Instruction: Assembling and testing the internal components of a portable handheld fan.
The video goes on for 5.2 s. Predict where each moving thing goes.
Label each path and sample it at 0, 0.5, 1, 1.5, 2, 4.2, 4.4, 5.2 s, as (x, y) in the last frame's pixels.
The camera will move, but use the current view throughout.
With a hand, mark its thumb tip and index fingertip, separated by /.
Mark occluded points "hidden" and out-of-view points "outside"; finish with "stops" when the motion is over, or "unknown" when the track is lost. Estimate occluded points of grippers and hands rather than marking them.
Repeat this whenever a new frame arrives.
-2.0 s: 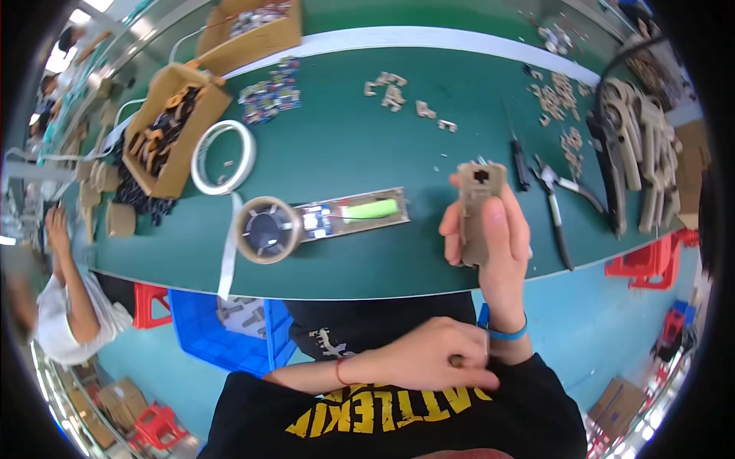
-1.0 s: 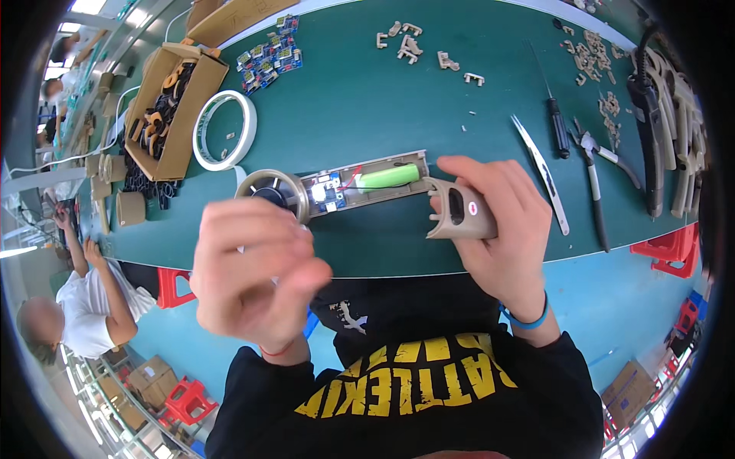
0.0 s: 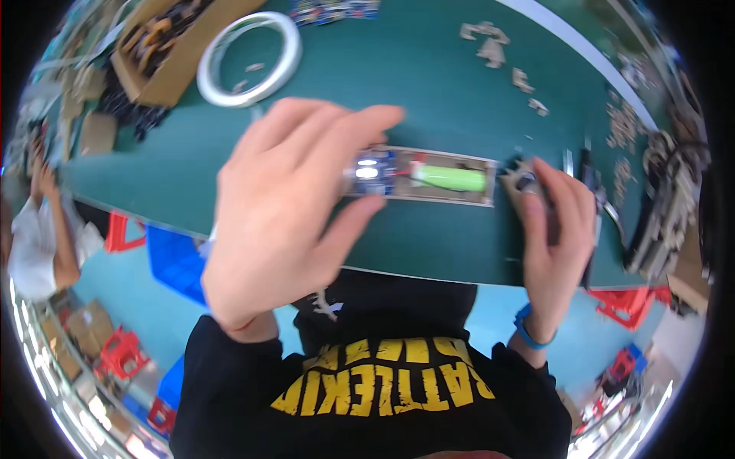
beige handheld fan body: (377, 173) (368, 178) (422, 197) (423, 198) (432, 205) (420, 171) (428, 170) (420, 172)
beige handle cover: (531, 201) (535, 217) stops
black electric screwdriver: (647, 218) (647, 218) (651, 212) (658, 281) (569, 208) hidden (632, 264) (630, 218)
left hand: (349, 198)/(391, 120) (339, 202)/(370, 137) (384, 200)/(423, 149) (377, 196)/(423, 146) (382, 195)/(421, 141) (394, 214)/(411, 147) (397, 212)/(417, 148) (389, 213)/(414, 153)
right hand: (531, 198)/(542, 167) (601, 206)/(610, 184) (653, 188)/(654, 180) unknown

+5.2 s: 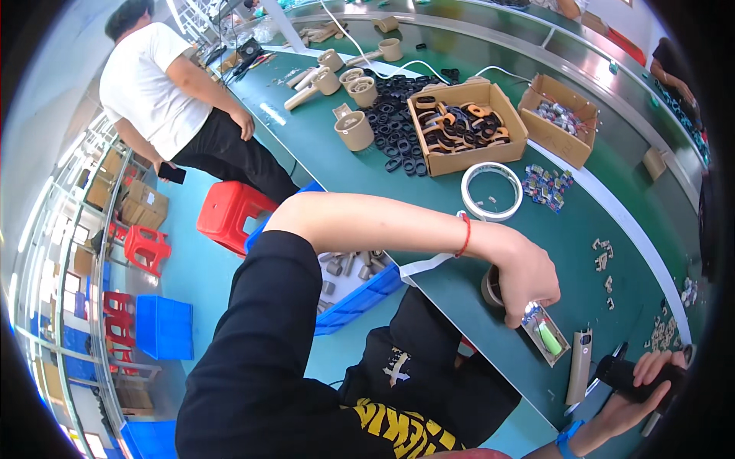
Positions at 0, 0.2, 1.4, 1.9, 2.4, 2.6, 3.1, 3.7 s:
beige handheld fan body: (532, 314) (534, 316) (541, 309) (541, 304) (547, 315) (525, 299) (525, 305) (525, 306)
left hand: (505, 327)/(532, 304) (505, 327)/(531, 302) (520, 315)/(531, 290) (524, 313)/(535, 285) (531, 317)/(535, 297) (513, 311)/(530, 286) (507, 313)/(529, 291) (506, 310)/(528, 292)

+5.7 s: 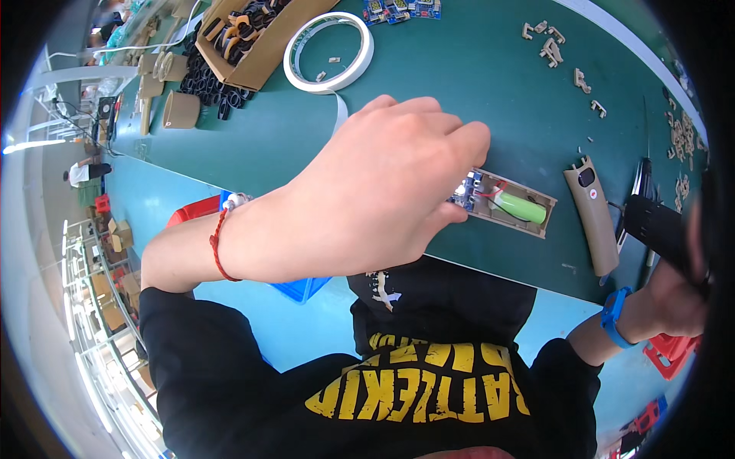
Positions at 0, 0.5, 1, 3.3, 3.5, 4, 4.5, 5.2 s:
beige handheld fan body: (471, 190) (471, 187) (470, 186) (462, 200) (460, 199) (465, 198) (471, 200) (479, 205)
black electric screwdriver: hidden hidden (669, 230) (663, 292) (630, 283) (582, 259) (543, 268) (464, 274)
left hand: (443, 205)/(466, 168) (444, 206)/(464, 160) (446, 200)/(463, 157) (484, 237)/(516, 157) (450, 217)/(470, 175) (452, 209)/(463, 178) (457, 212)/(473, 172) (468, 209)/(475, 168)

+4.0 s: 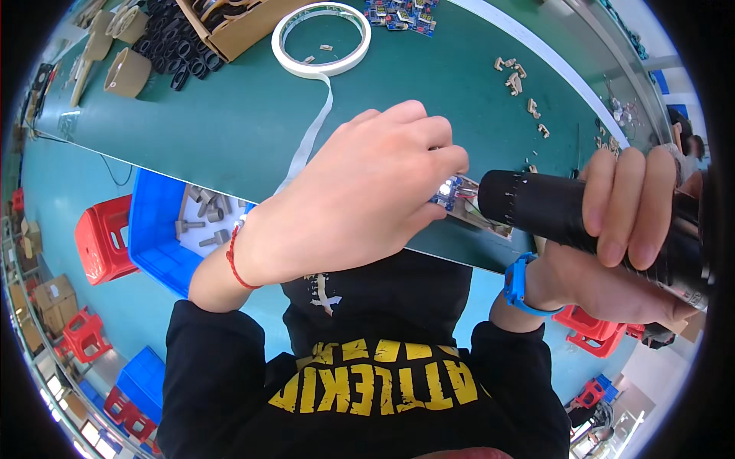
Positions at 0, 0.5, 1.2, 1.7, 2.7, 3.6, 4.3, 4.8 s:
beige handheld fan body: (448, 192) (453, 193) (463, 197) (461, 192) (453, 190) (471, 204) (472, 204) (463, 201)
beige handle cover: (544, 210) (544, 210) (544, 210) (544, 210) (544, 210) (544, 203) (550, 213) (514, 218)
black electric screwdriver: (583, 216) (579, 215) (565, 212) (568, 222) (654, 209) (646, 224) stops
left hand: (429, 203)/(445, 174) (432, 205)/(455, 170) (443, 203)/(462, 166) (441, 196)/(455, 157) (434, 202)/(450, 165) (453, 227)/(476, 181) (454, 223)/(474, 189) (454, 239)/(491, 166)

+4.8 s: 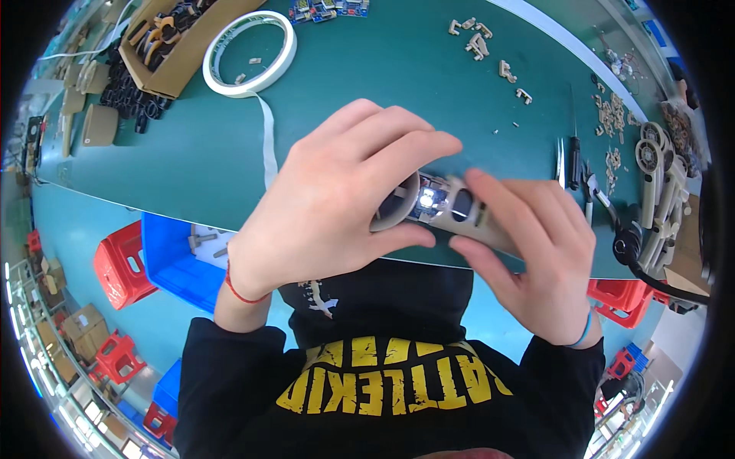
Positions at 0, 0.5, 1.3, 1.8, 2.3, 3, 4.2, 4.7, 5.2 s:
beige handheld fan body: (423, 199) (421, 199) (484, 142) (472, 96) (514, 120) (359, 111) (425, 142) (425, 142) (441, 141)
beige handle cover: (482, 218) (474, 217) (628, 293) (664, 285) (655, 294) (420, 212) (455, 209) (454, 192) (449, 206)
small beige power button: hidden hidden hidden hidden hidden (541, 212) (507, 215) (501, 210) (491, 216)
left hand: (423, 241)/(453, 151) (430, 240)/(447, 162) (496, 230)/outside (536, 235)/outside (575, 255)/outside (395, 145)/(419, 120) (482, 214)/(471, 147) (479, 206)/(474, 149) (480, 211)/(466, 159)
right hand: (482, 245)/(486, 182) (441, 238)/(450, 188) (478, 231)/(506, 163) (495, 239)/(528, 147) (493, 236)/(539, 200) (471, 244)/(455, 222) (497, 215)/(526, 189) (503, 219)/(510, 204) (492, 226)/(501, 216)

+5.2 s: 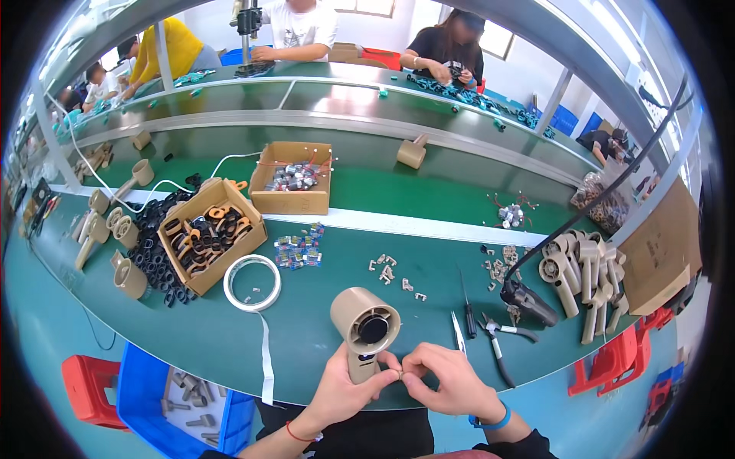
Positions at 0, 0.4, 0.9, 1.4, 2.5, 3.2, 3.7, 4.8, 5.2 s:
beige handheld fan body: (365, 341) (364, 338) (349, 347) (341, 343) (337, 331) (343, 344) (340, 345) (356, 330) (374, 327)
beige handle cover: (363, 369) (362, 368) (354, 372) (348, 371) (348, 358) (352, 371) (349, 371) (368, 361) (377, 354)
small beige power button: (401, 374) (400, 370) (394, 368) (387, 369) (390, 361) (391, 373) (388, 373) (415, 357) (417, 355)
left hand: (395, 373)/(382, 347) (394, 371)/(384, 344) (387, 366)/(381, 353) (380, 368)/(368, 350) (374, 360)/(360, 335) (381, 374)/(373, 352) (379, 375)/(368, 349) (401, 360)/(385, 328) (401, 355)/(393, 328)
right hand: (406, 380)/(409, 372) (405, 375)/(407, 371) (393, 373)/(403, 370) (440, 376)/(439, 376) (496, 398)/(495, 393) (500, 400)/(501, 399) (489, 413)/(501, 400) (409, 369)/(418, 349) (417, 364)/(421, 350)

